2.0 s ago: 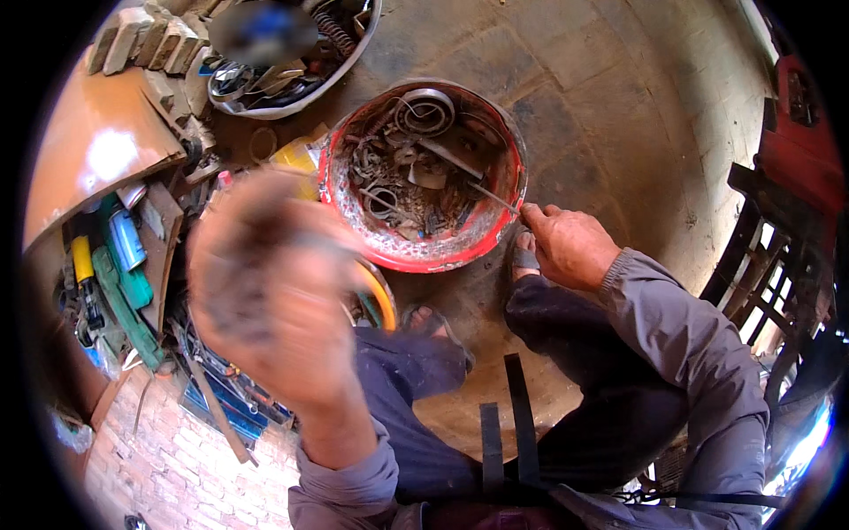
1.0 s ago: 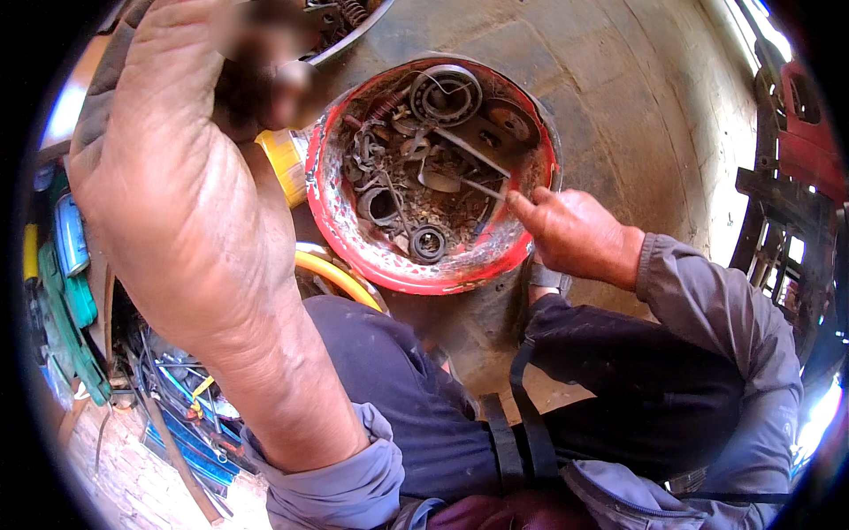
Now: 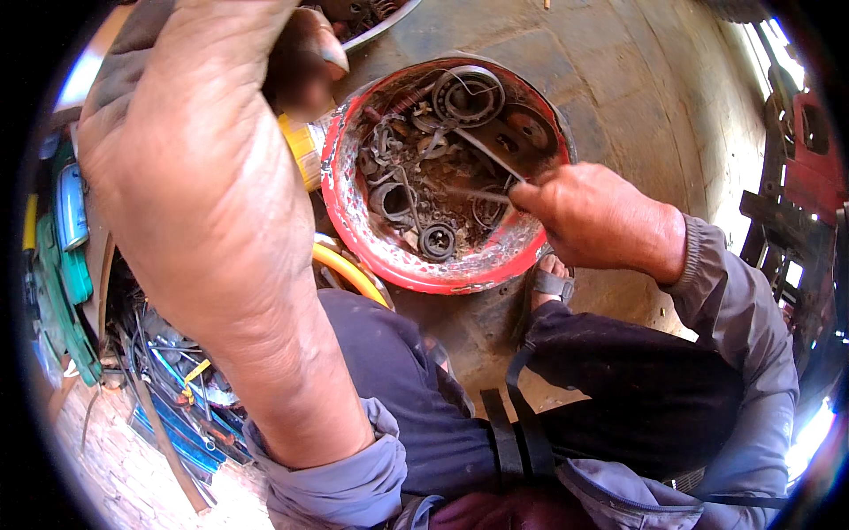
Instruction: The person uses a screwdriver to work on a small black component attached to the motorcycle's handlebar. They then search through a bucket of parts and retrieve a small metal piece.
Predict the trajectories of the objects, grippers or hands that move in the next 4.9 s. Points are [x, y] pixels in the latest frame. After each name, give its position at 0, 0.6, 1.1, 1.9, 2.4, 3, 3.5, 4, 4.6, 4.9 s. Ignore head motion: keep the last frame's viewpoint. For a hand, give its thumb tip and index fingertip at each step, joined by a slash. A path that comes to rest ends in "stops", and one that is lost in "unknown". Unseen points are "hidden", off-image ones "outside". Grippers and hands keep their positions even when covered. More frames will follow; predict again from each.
black-handled screwdriver: [504, 199] [509, 220] [455, 164] [478, 191] [511, 172] [536, 193] [592, 121] [503, 197] [538, 131] [512, 198]
large ball bearing: [468, 97] [468, 97] [468, 97] [468, 97] [468, 97] [468, 97] [468, 97] [468, 97] [468, 97] [439, 138]
flat metal bracket plate: [499, 148] [499, 148] [499, 148] [499, 148] [499, 148] [499, 148] [499, 148] [483, 200] [496, 192] [496, 192]
left hand: outside outside outside [195, 8]/outside [205, 4]/outside outside outside outside outside outside
right hand: [548, 226]/[540, 214] [557, 241]/[540, 226] [502, 194]/[488, 174] [522, 213]/[512, 203] [546, 202]/[535, 187] [586, 219]/[563, 196] [619, 138]/[596, 120] [543, 215]/[526, 201] [564, 164]/[556, 146] [550, 224]/[537, 208]

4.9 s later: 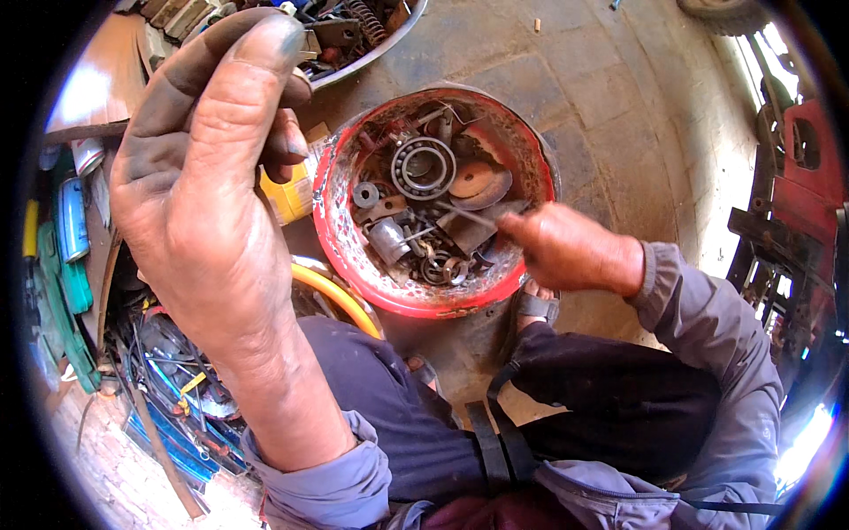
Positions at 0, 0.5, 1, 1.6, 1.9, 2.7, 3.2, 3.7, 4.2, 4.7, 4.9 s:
black-handled screwdriver: [494, 227] [549, 172] [543, 210] [533, 175] [539, 216] [518, 251] [580, 237] [551, 178] [548, 241] [550, 203] [550, 196]
flat metal bracket plate: [478, 227] [478, 227] [470, 218] [397, 211] stops
worn cutting disc: [478, 183] [478, 183] [471, 177] [423, 180] stops
left hand: [240, 63]/[257, 25] [206, 82]/[230, 31] [250, 58]/[267, 12] [226, 78]/[241, 28] [234, 76]/[254, 25] [272, 59]/[285, 22] [231, 85]/[250, 38] [238, 83]/[256, 42] [243, 73]/[261, 32] [141, 110]/[159, 89] [94, 151]/[129, 123]
right hand: [531, 251]/[518, 236] [600, 202]/[572, 186] [576, 242]/[550, 212] [568, 211]/[550, 189] [566, 242]/[544, 219] [572, 281]/[547, 254] [606, 251]/[582, 241] [587, 201]/[570, 185] [575, 268]/[561, 249] [592, 230]/[570, 209] [589, 221]/[574, 198]

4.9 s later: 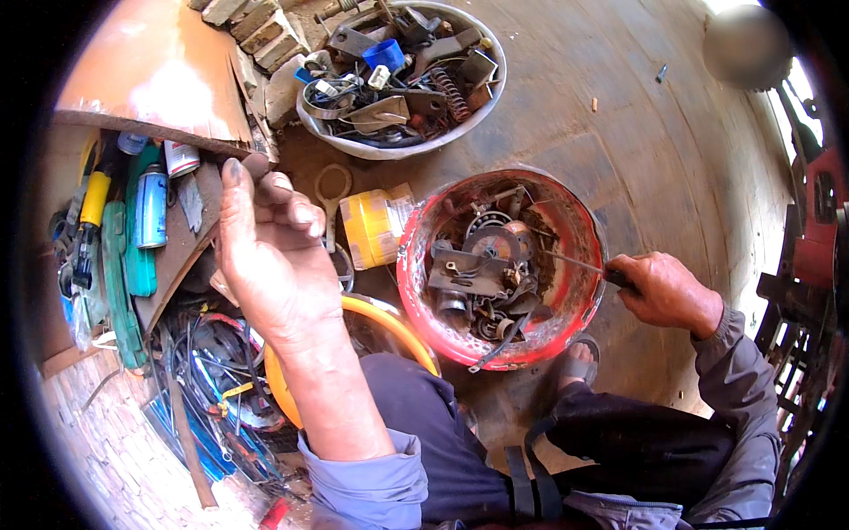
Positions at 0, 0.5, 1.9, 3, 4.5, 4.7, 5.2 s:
left hand: [230, 171]/[266, 158] [664, 243]/[636, 233] [356, 379]/[351, 371] [352, 375]/[343, 374] [356, 373]/[336, 342] [363, 401]/[353, 381] [359, 391]/[339, 366]
right hand: [628, 293]/[616, 273] [615, 279]/[605, 262] [618, 275]/[605, 266] stops

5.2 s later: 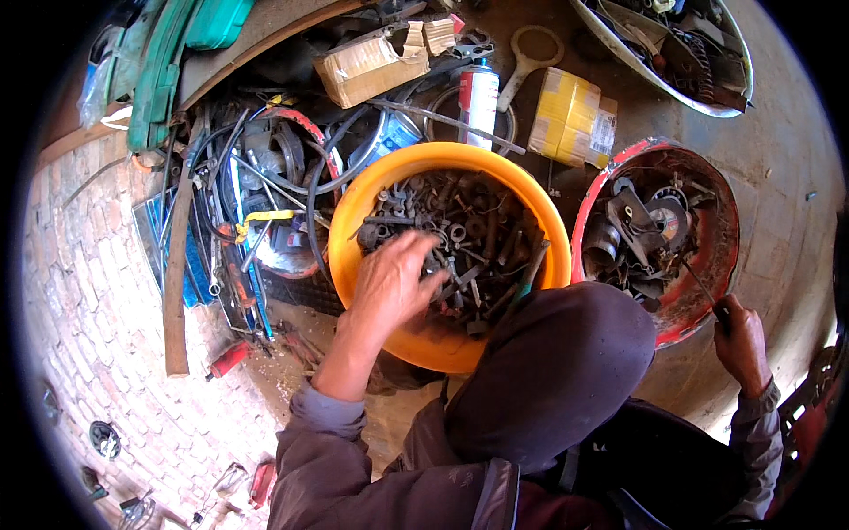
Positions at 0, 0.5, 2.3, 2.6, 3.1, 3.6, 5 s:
left hand: [441, 279]/[433, 240] [460, 236]/[438, 200] [455, 274]/[449, 259] [451, 292]/[446, 278] [449, 292]/[438, 284] [425, 228]/[424, 216] [444, 236]/[442, 211]

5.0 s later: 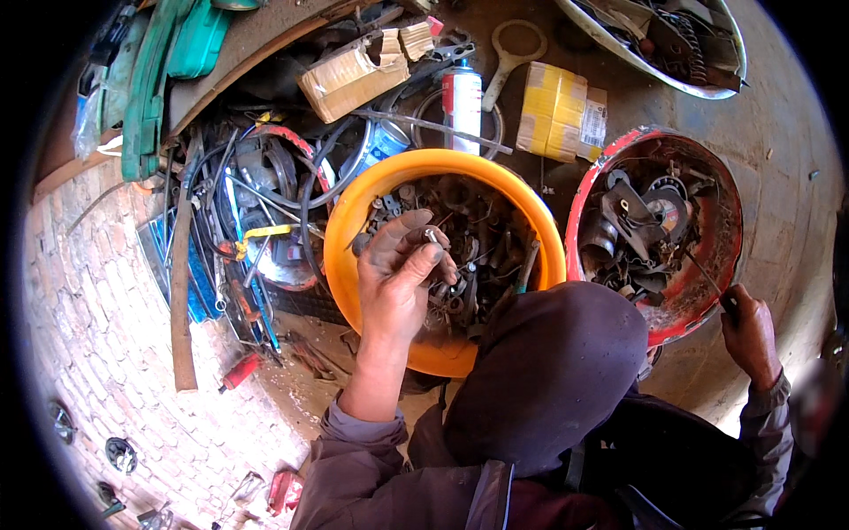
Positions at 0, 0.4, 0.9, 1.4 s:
small silver bolt: [431, 237] [433, 249] [425, 245] [411, 245]
left hand: [430, 246]/[428, 220] [422, 256]/[430, 231] [422, 257]/[426, 229] [411, 257]/[410, 225]

